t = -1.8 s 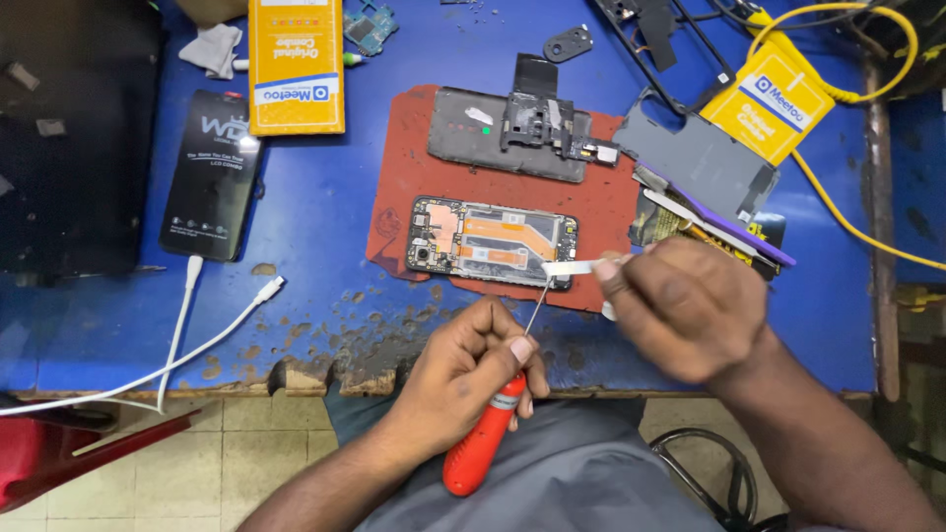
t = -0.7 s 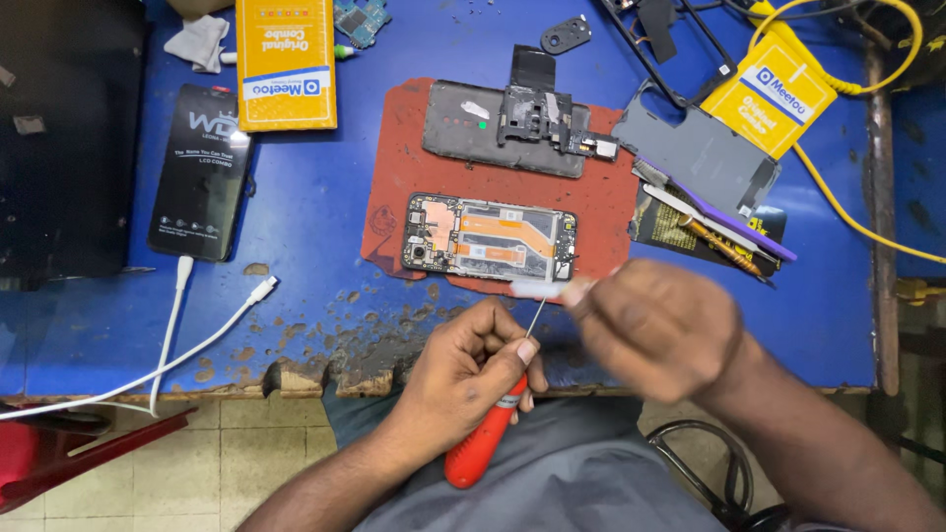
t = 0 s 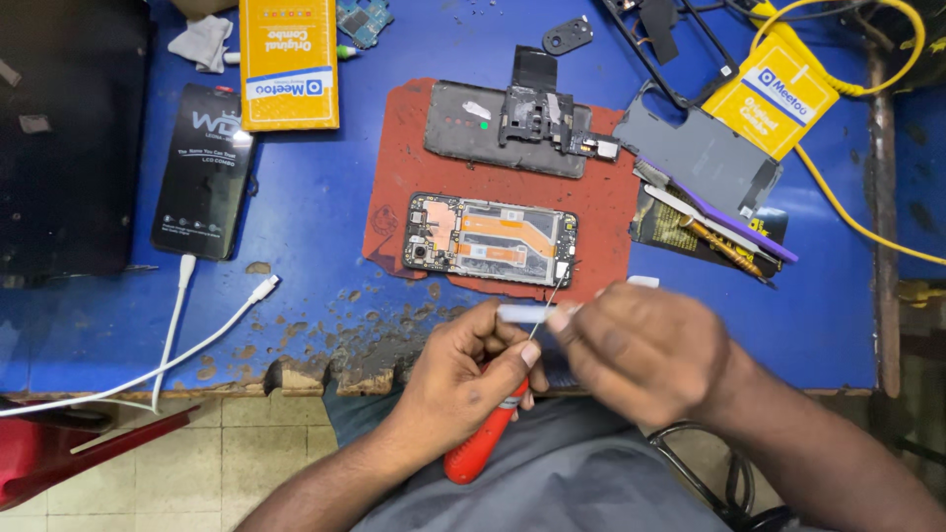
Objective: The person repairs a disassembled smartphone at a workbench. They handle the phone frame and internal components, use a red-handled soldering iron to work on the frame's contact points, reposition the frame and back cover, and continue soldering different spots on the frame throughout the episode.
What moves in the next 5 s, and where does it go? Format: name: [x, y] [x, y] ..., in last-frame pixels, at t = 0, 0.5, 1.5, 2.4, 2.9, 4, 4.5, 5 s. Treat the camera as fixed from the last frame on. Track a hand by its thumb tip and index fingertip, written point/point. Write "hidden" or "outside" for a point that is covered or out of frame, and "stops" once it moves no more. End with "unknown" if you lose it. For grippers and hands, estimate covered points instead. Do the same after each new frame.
red-handled rotary tool with metal tip: [491, 412] [493, 415] [495, 421] [480, 387] [635, 344] [710, 320] [704, 318] [724, 315]
thin metal blade: [532, 313] [591, 254] [545, 293] [656, 241] stops
opened smartphone body with orange flex cables: [491, 239] [491, 239] [491, 239] [491, 239] [491, 239] [500, 240] [440, 177] [312, 46]
left hand: [531, 350]/[522, 358] [527, 349]/[534, 360] [521, 343]/[537, 368] [463, 315]/[487, 321] [441, 261]/[455, 249] [487, 286]/[509, 195] [365, 181]/[459, 184] [341, 87]/[291, 8]
right hand: [578, 316]/[574, 307] [615, 276]/[606, 264] [584, 310]/[575, 295] [679, 253]/[671, 236] [608, 373]/[606, 307] [689, 329]/[692, 278] [682, 325]/[688, 278] [705, 324]/[706, 272]

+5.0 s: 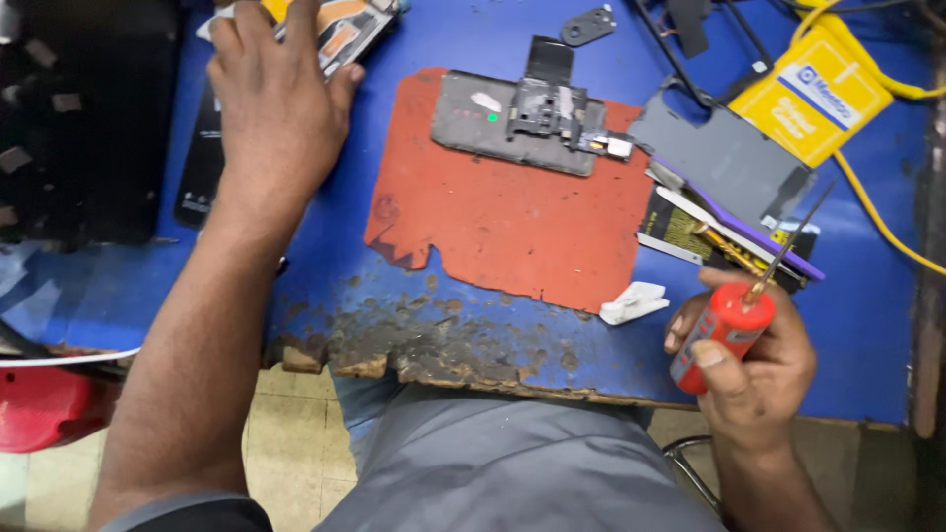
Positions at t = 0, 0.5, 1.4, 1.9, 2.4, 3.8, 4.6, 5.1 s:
red-handled rotary tool with metal tip: [726, 331] [764, 79] [564, 305] [660, 299] [759, 264] [643, 336] [656, 341] [655, 344]
opened smartphone body with orange flex cables: [322, 33] [344, 81] stops
black phone mid-frame: [704, 33] [703, 33] [501, 241] [511, 245] [513, 249] [512, 242] [520, 232] [524, 231]
left hand: [351, 75]/outside [396, 64]/[369, 10] unknown
right hand: [703, 339]/[712, 284] [705, 115]/[769, 60] [557, 304]/[553, 278] [603, 311]/[662, 259] [701, 280]/[760, 238] [618, 350]/[640, 287] [642, 357]/[658, 304] [646, 351]/[662, 304]

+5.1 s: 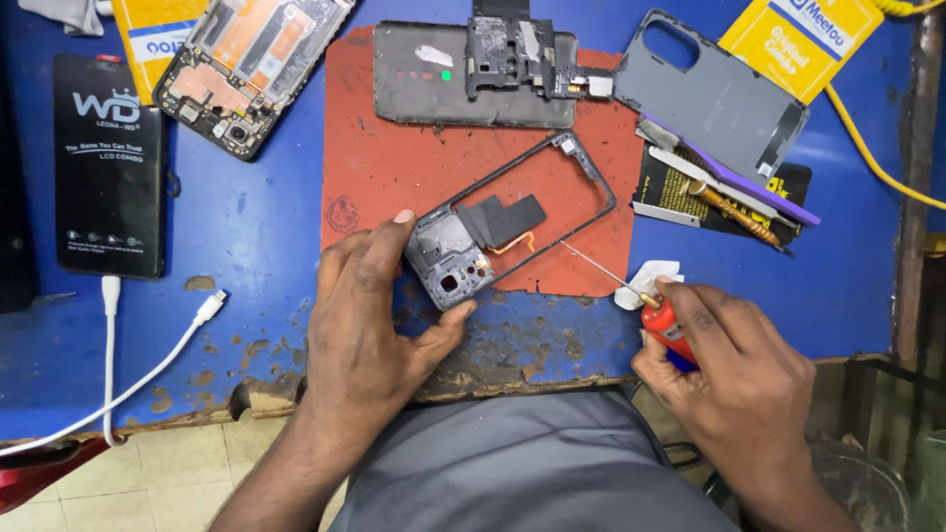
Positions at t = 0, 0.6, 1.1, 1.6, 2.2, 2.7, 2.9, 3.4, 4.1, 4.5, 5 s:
red-handled rotary tool with metal tip: [668, 325] [664, 318] [663, 320] [648, 324] [638, 329] [613, 338] [622, 331] [613, 337] [598, 338] [598, 329] [585, 316]
right hand: [656, 331]/[672, 283] [651, 328]/[669, 279] [647, 328]/[665, 280] [639, 333]/[656, 284] [633, 338]/[643, 287] [609, 347]/[619, 296] [614, 341]/[625, 291] [608, 348]/[615, 296] [594, 344]/[595, 294] [604, 336]/[591, 288] [589, 328]/[576, 280]

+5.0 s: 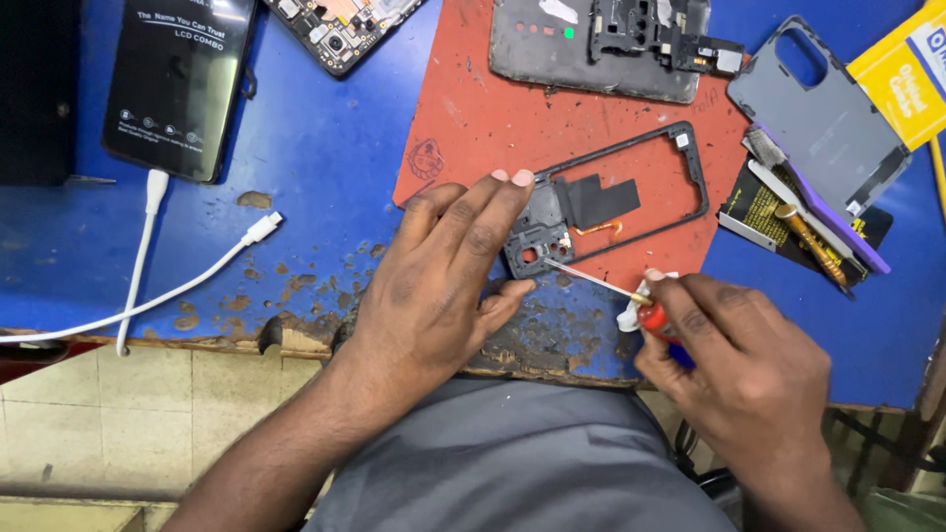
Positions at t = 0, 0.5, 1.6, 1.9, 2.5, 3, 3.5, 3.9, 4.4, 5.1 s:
red-handled rotary tool with metal tip: [656, 318] [675, 319] [599, 297] [657, 280] [762, 268] [763, 279] [768, 306] [771, 326] [846, 324] outside
black phone mid-frame: [599, 201] [600, 195] [603, 187] [590, 201] [554, 221] [551, 220] [547, 220] [545, 219] [546, 185] [548, 132]
left hand: [520, 292]/[520, 178] [538, 305]/[523, 178] [542, 302]/[492, 169] [526, 300]/[502, 178] [503, 290]/[490, 164] [500, 291]/[487, 162] [500, 289]/[492, 159] [500, 291]/[493, 161] [502, 272]/[490, 134] [506, 227]/[499, 91]
right hand: [654, 331]/[660, 279] [662, 336]/[679, 275] [593, 305]/[595, 248] [645, 296]/[664, 233] [735, 284]/[772, 216] [736, 293]/[771, 227] [750, 313]/[777, 258] [752, 336]/[777, 275] [807, 325]/[857, 286] [854, 169]/outside

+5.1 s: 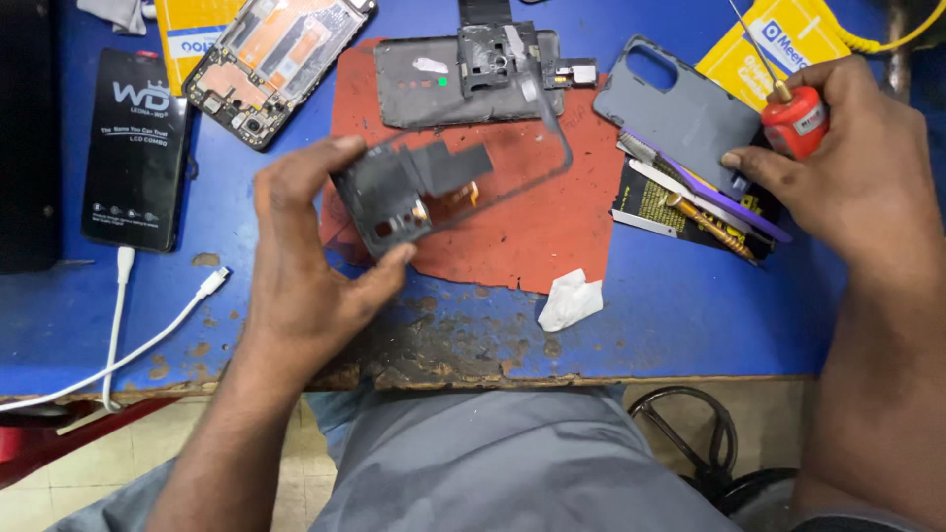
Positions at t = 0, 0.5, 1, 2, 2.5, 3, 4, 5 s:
red-handled rotary tool with metal tip: [795, 121] [806, 116] [912, 193] [581, 268] [563, 279] [576, 288] [576, 297] [573, 300]
black phone mid-frame: [451, 166] [552, 68] outside stops
gray phone back cover: [680, 112] [696, 102] [772, 118] [383, 353] [373, 366] [364, 362] [396, 329] [398, 324]
right hand: [722, 153]/[799, 89] [741, 148]/[820, 88] [842, 190]/[909, 157] [566, 291]/[569, 225] [560, 284]/[548, 246] [570, 289]/[562, 246] [573, 310]/[564, 263] [570, 308]/[563, 265]

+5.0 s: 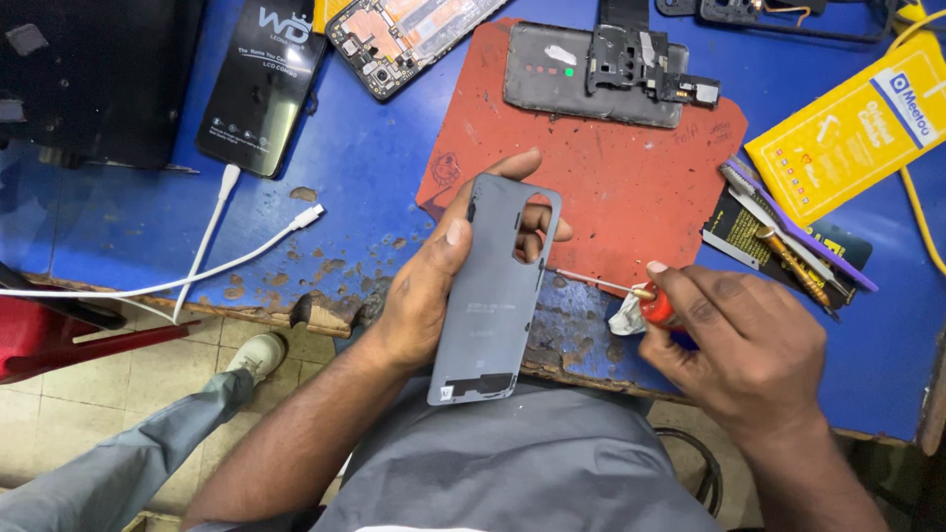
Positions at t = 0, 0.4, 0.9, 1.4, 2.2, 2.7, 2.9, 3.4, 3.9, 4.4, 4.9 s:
red-handled rotary tool with metal tip: [661, 306] [648, 320] [629, 343] [595, 355] [632, 298] [636, 301] [633, 302] [635, 312] [623, 322] [604, 337] [595, 351]
gray phone back cover: [495, 291] [487, 282] [472, 260] [482, 231] [423, 191] [426, 190] [428, 191] [415, 182] stops
left hand: [459, 222]/[529, 159] [441, 213]/[512, 146] [412, 189]/[483, 129] [391, 183]/[450, 94] [497, 245]/[484, 142] [502, 249]/[485, 141] [501, 249]/[485, 145] [492, 239]/[473, 134] [491, 241]/[471, 131] [487, 239]/[468, 126] [395, 215]/[473, 131]
right hand: [652, 314]/[662, 269] [641, 331]/[649, 286] [627, 352]/[631, 311] [589, 381]/[572, 318] [614, 306]/[633, 253] [622, 307]/[644, 254] [618, 308]/[637, 256] [622, 318]/[640, 267] [612, 333]/[628, 282] [593, 353]/[610, 300] [577, 365]/[589, 308]

